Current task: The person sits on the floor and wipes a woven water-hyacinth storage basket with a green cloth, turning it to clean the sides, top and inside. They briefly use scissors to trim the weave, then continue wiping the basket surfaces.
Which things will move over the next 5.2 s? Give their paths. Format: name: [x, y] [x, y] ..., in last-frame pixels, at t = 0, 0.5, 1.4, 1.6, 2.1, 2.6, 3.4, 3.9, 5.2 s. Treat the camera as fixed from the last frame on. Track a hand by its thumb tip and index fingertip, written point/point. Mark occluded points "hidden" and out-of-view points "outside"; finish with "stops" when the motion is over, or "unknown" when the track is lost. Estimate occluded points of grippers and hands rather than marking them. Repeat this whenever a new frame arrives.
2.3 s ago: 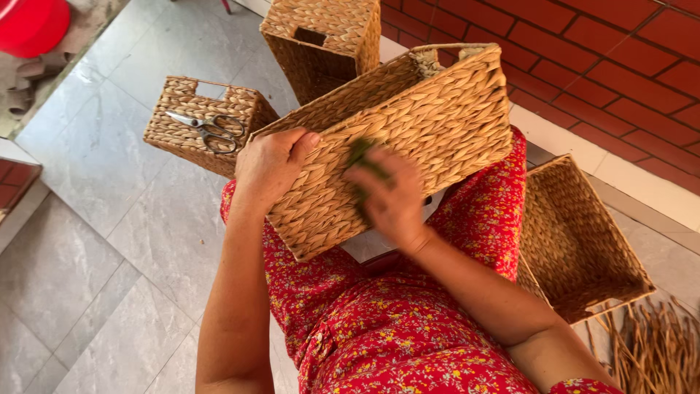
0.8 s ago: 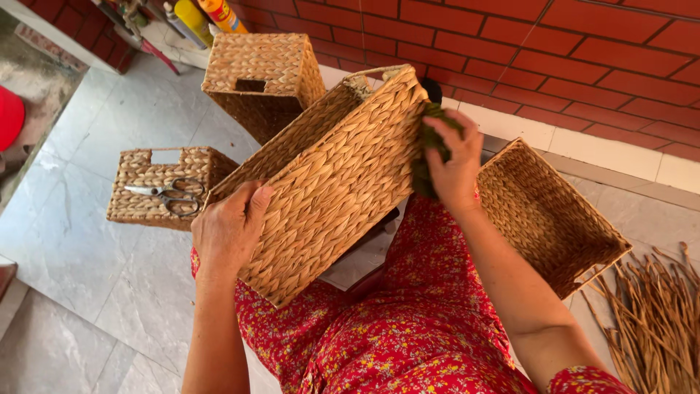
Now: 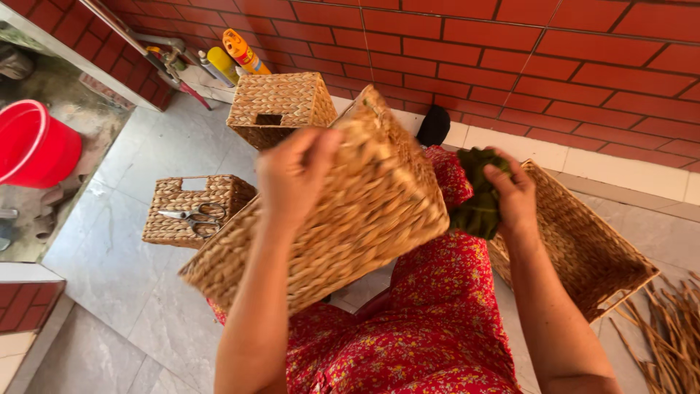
woven water-hyacinth basket: [334, 208] [295, 247] [303, 277] [300, 284] [312, 275] [300, 283] stops
green cloth: [478, 194] [409, 215] [292, 311] [339, 261] [271, 331] [344, 254] [331, 272] [287, 345] [309, 324]
left hand: [332, 135]/[330, 144] [149, 258]/[200, 249] [215, 294]/[233, 297] [214, 287]/[232, 290] [213, 300]/[234, 300] [218, 288]/[237, 290] [221, 293]/[242, 293] [216, 300]/[238, 300] [226, 297]/[246, 293]
right hand: [488, 164]/[488, 145] [397, 220]/[398, 195] [288, 331]/[266, 331] [350, 266]/[325, 259] [264, 355]/[235, 357] [356, 260]/[336, 249] [340, 272]/[316, 268] [282, 366]/[260, 371] [316, 337]/[294, 341]

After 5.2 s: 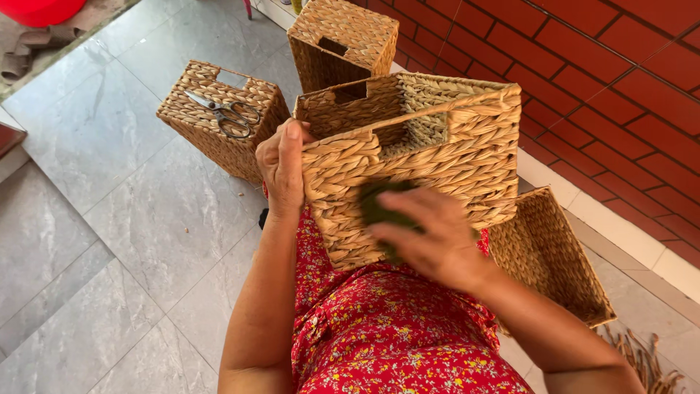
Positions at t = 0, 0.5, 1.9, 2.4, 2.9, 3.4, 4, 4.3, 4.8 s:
woven water-hyacinth basket: [405, 162] [397, 167] [398, 173] [404, 171] [397, 177] [405, 176] [393, 179] [401, 180] [389, 182]
green cloth: [396, 217] [416, 180] [415, 220] [341, 240] [430, 209] [365, 194] [394, 169] [300, 215] [480, 193]
left hand: [290, 126]/[308, 143] [282, 125]/[299, 147] [291, 141]/[306, 158] [284, 139]/[305, 155] [288, 144]/[307, 162] [282, 143]/[305, 158] [284, 149]/[302, 164] [280, 151]/[300, 168] [289, 151]/[306, 167]
right hand: [391, 242]/[373, 230] [403, 198]/[380, 180] [423, 232]/[403, 222] [349, 274]/[331, 268] [447, 213]/[429, 204] [376, 232]/[356, 219] [402, 202]/[383, 188] [306, 256]/[284, 250] [476, 205]/[464, 186]

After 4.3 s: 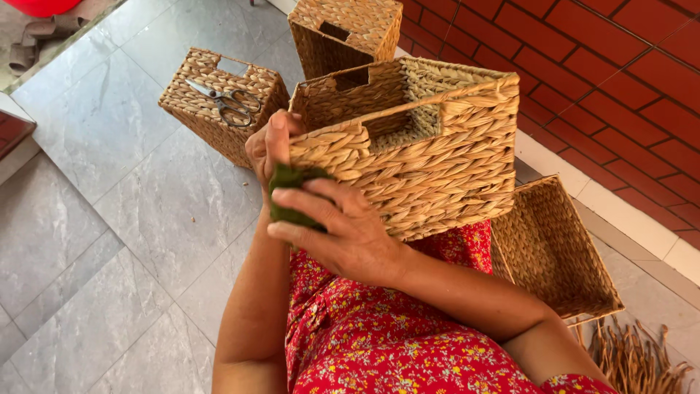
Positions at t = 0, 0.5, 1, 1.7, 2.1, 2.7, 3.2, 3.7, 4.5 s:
woven water-hyacinth basket: [407, 151] [394, 153] [391, 149] [359, 132] [342, 112] [361, 97] [363, 96] [378, 128] [406, 169]
green cloth: [301, 197] [494, 173] [357, 230] [324, 246] [205, 145] [254, 89] stops
metal scissors: [221, 101] [221, 101] [221, 101] [221, 101] [221, 101] [214, 84] [217, 91] [151, 123] [319, 271]
left hand: [273, 117]/[297, 139] [283, 118]/[303, 138] [271, 121]/[300, 137] [306, 263]/[294, 228] [154, 108]/[147, 98] [208, 62]/[185, 65] [208, 76]/[193, 77] [130, 128]/[137, 122] [280, 357]/[282, 345]
right hand: [303, 232]/[277, 224] [490, 180]/[477, 157] [342, 261]/[318, 260] [305, 281]/[281, 257] [373, 141]/[369, 133] [394, 138]/[384, 132] [390, 131]/[379, 122] [428, 153]/[425, 147] [373, 328]/[359, 275]

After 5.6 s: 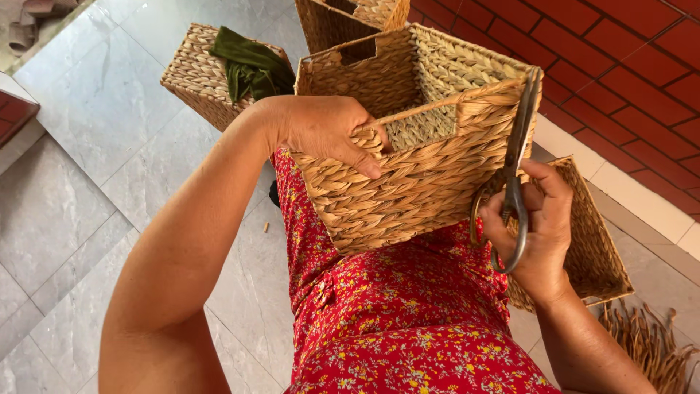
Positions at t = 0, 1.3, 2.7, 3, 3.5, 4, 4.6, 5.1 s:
metal scissors: [511, 175] [462, 195] [444, 183] [449, 183] [442, 182] [497, 187] [498, 181] [497, 189]
left hand: [379, 182]/[389, 151] [368, 183]/[396, 152] [368, 178]/[392, 149] [369, 178]/[396, 151] [368, 177]/[393, 151] [376, 181]/[396, 148] [404, 174]/[439, 137] [405, 173]/[434, 140]
right hand: [486, 208]/[528, 166] [488, 221]/[467, 183] [490, 185]/[445, 170] [491, 187]/[452, 169] [480, 190]/[442, 165] [523, 209]/[507, 175] [528, 201]/[505, 168] [527, 210]/[506, 176]

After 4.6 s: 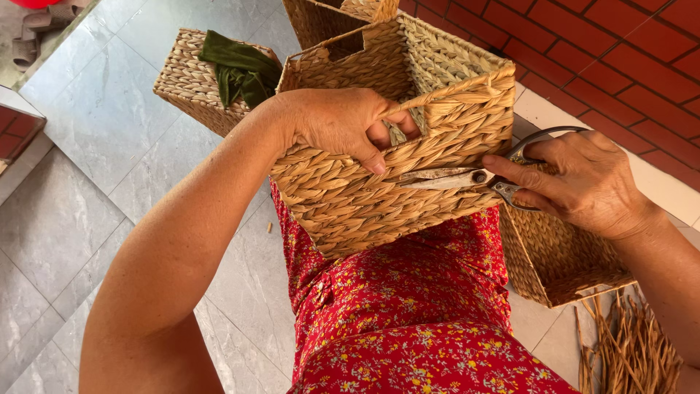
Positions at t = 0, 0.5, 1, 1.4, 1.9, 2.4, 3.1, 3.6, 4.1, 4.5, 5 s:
woven water-hyacinth basket: [396, 134] [397, 136] [398, 136] [396, 136] [397, 134] [397, 135] [395, 136] [378, 119] [343, 107] [373, 102] [378, 97]
metal scissors: [482, 177] [478, 185] [478, 175] [477, 174] [465, 175] [468, 178] [477, 208] [477, 220] [257, 215] [179, 115] [192, 63]
left hand: [382, 177]/[417, 137] [383, 177]/[413, 140] [382, 175]/[410, 144] [381, 175]/[410, 145] [382, 175]/[410, 146] [382, 174]/[408, 146] [386, 179]/[412, 147] [429, 245]/[419, 192] [201, 198]/[226, 178] [150, 72]/[145, 62] [163, 27]/[139, 13]
right hand: [513, 197]/[486, 165] [512, 207]/[487, 173] [512, 195]/[486, 164] [512, 195]/[483, 164] [505, 191]/[473, 160] [501, 200]/[472, 161] [499, 228]/[481, 191] [449, 245]/[471, 190] [359, 234]/[342, 198] [458, 137]/[454, 133] [463, 136]/[459, 138]

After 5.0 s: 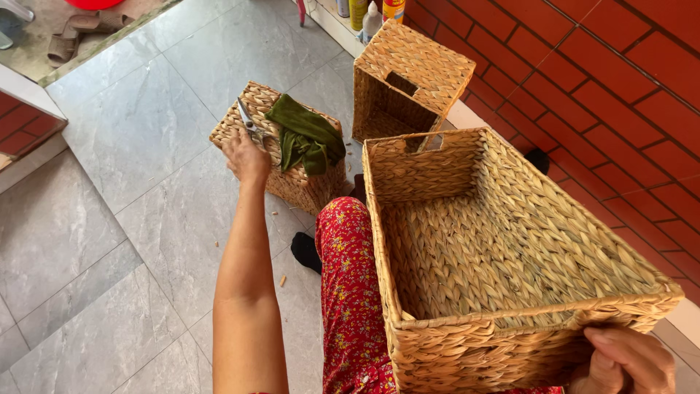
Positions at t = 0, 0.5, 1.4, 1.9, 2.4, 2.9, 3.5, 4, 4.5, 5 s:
woven water-hyacinth basket: [498, 268] [501, 270] [544, 354] stops
green cloth: [305, 135] [314, 136] [348, 330] [406, 332] [402, 336] [407, 346] [442, 339] [422, 327] [424, 346] [470, 342]
metal scissors: [250, 125] [259, 138] stops
left hand: [261, 128]/[239, 109] [309, 119]/[311, 110] outside outside outside outside outside outside/[356, 389] outside outside
right hand: [609, 356]/[598, 351] [603, 344]/[593, 336] outside outside outside outside outside/[579, 371] outside/[586, 374] outside outside

